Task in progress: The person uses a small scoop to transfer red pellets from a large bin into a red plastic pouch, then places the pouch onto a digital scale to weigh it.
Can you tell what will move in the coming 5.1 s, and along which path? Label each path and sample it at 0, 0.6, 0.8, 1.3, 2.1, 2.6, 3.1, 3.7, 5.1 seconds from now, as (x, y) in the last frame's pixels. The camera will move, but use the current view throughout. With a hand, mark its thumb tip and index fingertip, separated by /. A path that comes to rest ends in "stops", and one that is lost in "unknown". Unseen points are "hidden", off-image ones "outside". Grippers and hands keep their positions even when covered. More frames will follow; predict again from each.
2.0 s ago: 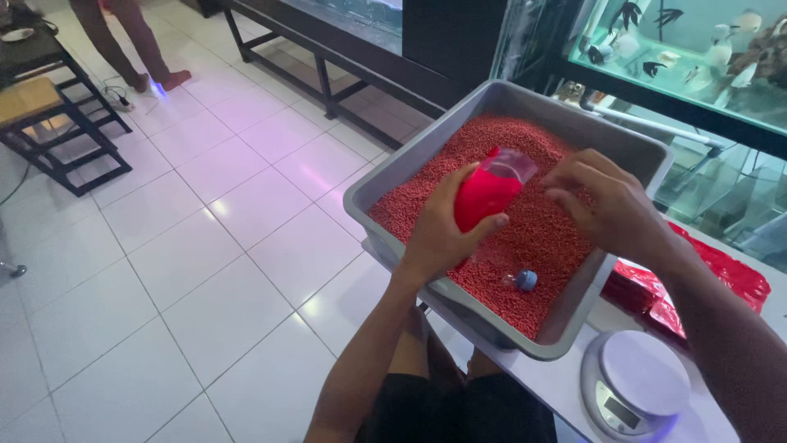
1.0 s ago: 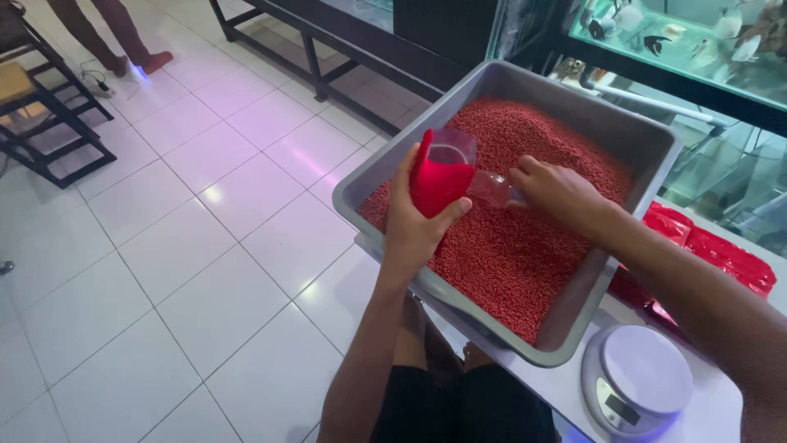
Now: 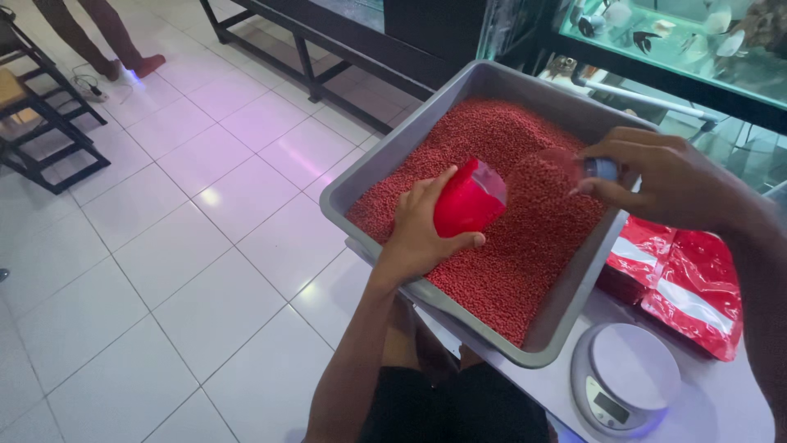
red plastic pouch: (470, 201) (472, 205) (467, 201) (446, 192) (468, 198) (436, 179) (445, 182) (478, 205) (473, 211)
clear bottle scoop with blue cap: (556, 172) (539, 135) (520, 188) (490, 258) (518, 154) (479, 199) (518, 210) (547, 152) (558, 139)
left hand: (486, 238)/(453, 170) (487, 243)/(456, 175) (484, 235)/(449, 169) (472, 215)/(431, 158) (490, 226)/(461, 168) (472, 196)/(419, 148) (483, 205)/(431, 151) (498, 236)/(470, 172) (496, 239)/(469, 175)
right hand: (586, 193)/(580, 160) (575, 165)/(566, 132) (556, 208)/(525, 179) (513, 256)/(499, 253) (559, 195)/(530, 151) (494, 210)/(485, 193) (535, 213)/(530, 214) (570, 192)/(554, 151) (589, 158)/(565, 135)

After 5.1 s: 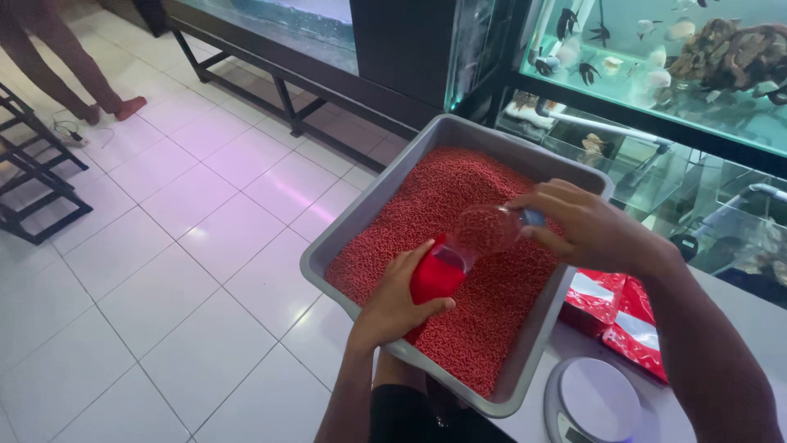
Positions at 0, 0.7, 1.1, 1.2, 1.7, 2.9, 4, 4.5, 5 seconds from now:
red plastic pouch: (435, 278) (419, 263) (419, 263) (421, 263) (430, 276) (420, 267) (424, 269) (425, 272) (428, 277)
clear bottle scoop with blue cap: (494, 229) (465, 318) (480, 299) (495, 280) (477, 229) (507, 249) (472, 356) (502, 261) (478, 232)
left hand: (456, 306)/(431, 243) (446, 286)/(406, 230) (445, 286)/(407, 232) (446, 288)/(409, 232) (451, 296)/(426, 240) (441, 284)/(410, 234) (446, 292)/(415, 238) (444, 290)/(415, 239) (447, 296)/(423, 242)
right hand: (527, 234)/(508, 211) (483, 326)/(480, 314) (497, 297)/(499, 297) (507, 262)/(505, 276) (514, 240)/(493, 214) (540, 241)/(519, 229) (480, 358)/(489, 350) (532, 251)/(509, 246) (516, 243)/(491, 217)

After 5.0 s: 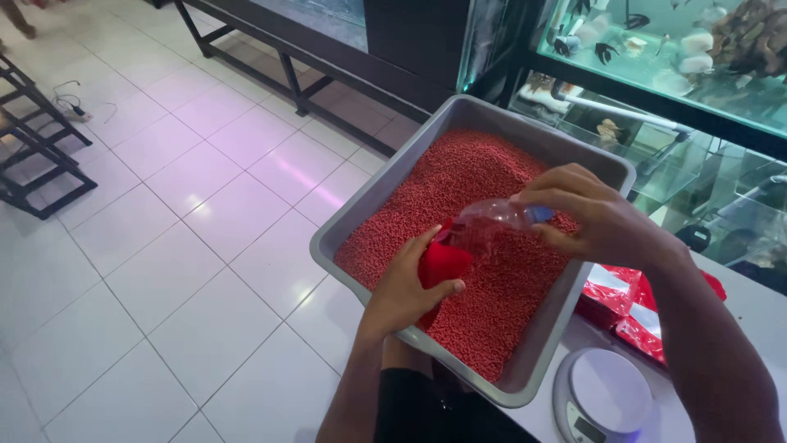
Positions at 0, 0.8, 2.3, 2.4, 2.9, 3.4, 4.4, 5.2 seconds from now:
red plastic pouch: (444, 265) (427, 251) (425, 253) (425, 253) (436, 260) (437, 261) (585, 294) outside
clear bottle scoop with blue cap: (499, 219) (481, 313) (462, 320) (472, 311) (518, 208) (516, 206) (450, 306) (450, 306)
left hand: (464, 285)/(439, 228) (452, 270)/(417, 219) (451, 270)/(413, 216) (451, 271)/(414, 217) (457, 282)/(428, 224) (457, 281)/(430, 226) (544, 280)/(551, 267) outside
right hand: (539, 232)/(515, 204) (494, 312)/(492, 308) (475, 333)/(490, 326) (488, 313)/(480, 304) (554, 207)/(531, 188) (540, 235)/(526, 200) (608, 321)/(613, 320) outside

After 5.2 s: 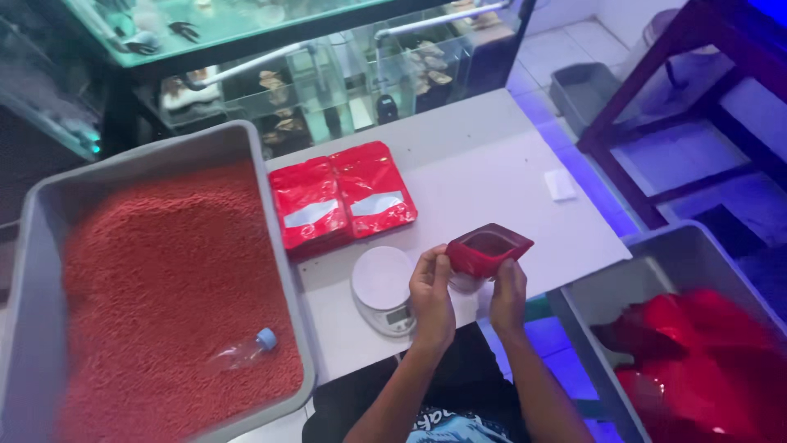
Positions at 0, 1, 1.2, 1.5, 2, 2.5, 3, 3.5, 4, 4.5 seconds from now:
red plastic pouch: (483, 256) (498, 255) (487, 252) (441, 250) (380, 267) stops
left hand: (445, 254)/(448, 248) (461, 256)/(480, 233) (450, 258)/(460, 229) (403, 262)/(424, 236) (340, 285)/(358, 250) (305, 312)/(317, 280) (309, 309)/(319, 281) (320, 306)/(320, 280) (331, 303)/(322, 279) (388, 306)/(343, 271)
right hand: (509, 258)/(490, 269) (527, 264)/(495, 245) (514, 265)/(488, 246) (468, 261)/(444, 237) (409, 266)/(380, 247) (444, 251)/(437, 255) (441, 256)/(434, 256) (433, 258)/(430, 257) (430, 265)/(428, 260) (402, 297)/(402, 271)

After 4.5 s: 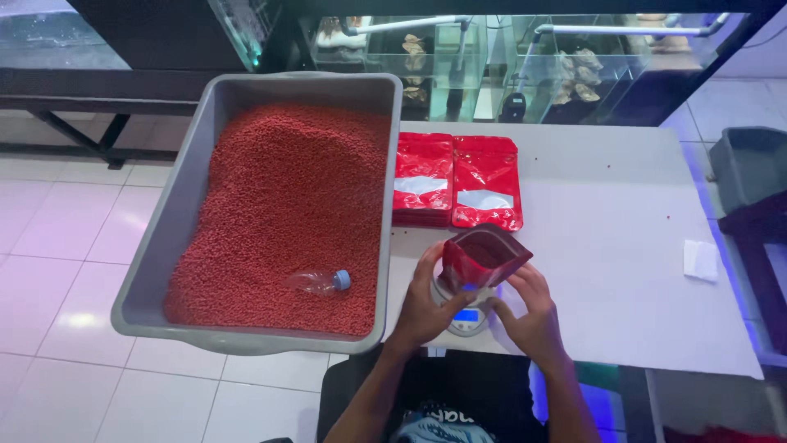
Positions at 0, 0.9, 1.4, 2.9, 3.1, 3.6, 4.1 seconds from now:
red plastic pouch: (480, 262) (413, 250) (399, 243) (483, 259) stops
left hand: (478, 301)/(445, 249) (392, 283)/(370, 247) (383, 279)/(365, 241) (446, 262)/(458, 239) (442, 268)/(449, 239) (414, 277)/(418, 252) (412, 277)/(419, 255)
right hand: (489, 298)/(499, 274) (455, 294)/(494, 237) (445, 274)/(481, 216) (463, 298)/(488, 266) (479, 289)/(497, 253) (523, 279)/(525, 257) (522, 279)/(523, 258)

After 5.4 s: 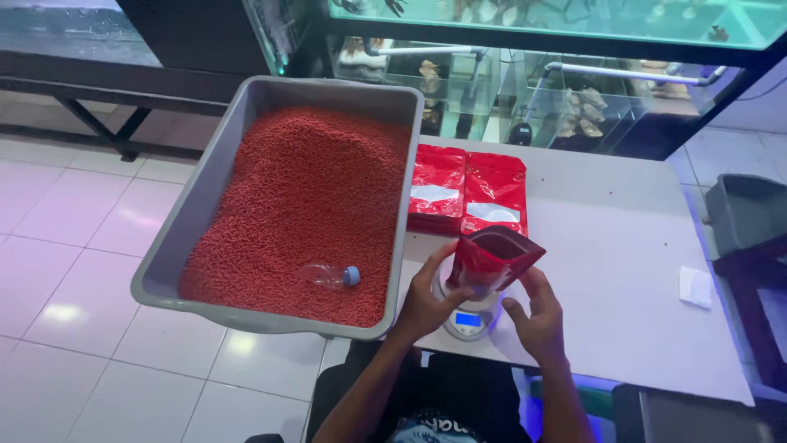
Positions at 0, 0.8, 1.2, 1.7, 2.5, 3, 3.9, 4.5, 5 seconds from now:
red plastic pouch: (491, 262) (482, 278) (482, 283) (487, 290) (449, 361) (410, 414) outside (395, 420) (499, 365)
left hand: (477, 296)/(457, 243) (474, 274)/(465, 242) (479, 270)/(479, 263) (491, 277)/(491, 273) (434, 357)/(435, 340) (379, 416)/(380, 410) outside/(342, 438) outside/(364, 415) (491, 419)/(479, 362)
right hand: (500, 297)/(517, 263) (494, 287)/(503, 260) (491, 275)/(495, 269) (492, 278)/(496, 275) (470, 338)/(460, 326) (432, 385)/(425, 385) outside outside/(396, 403) (490, 389)/(508, 372)

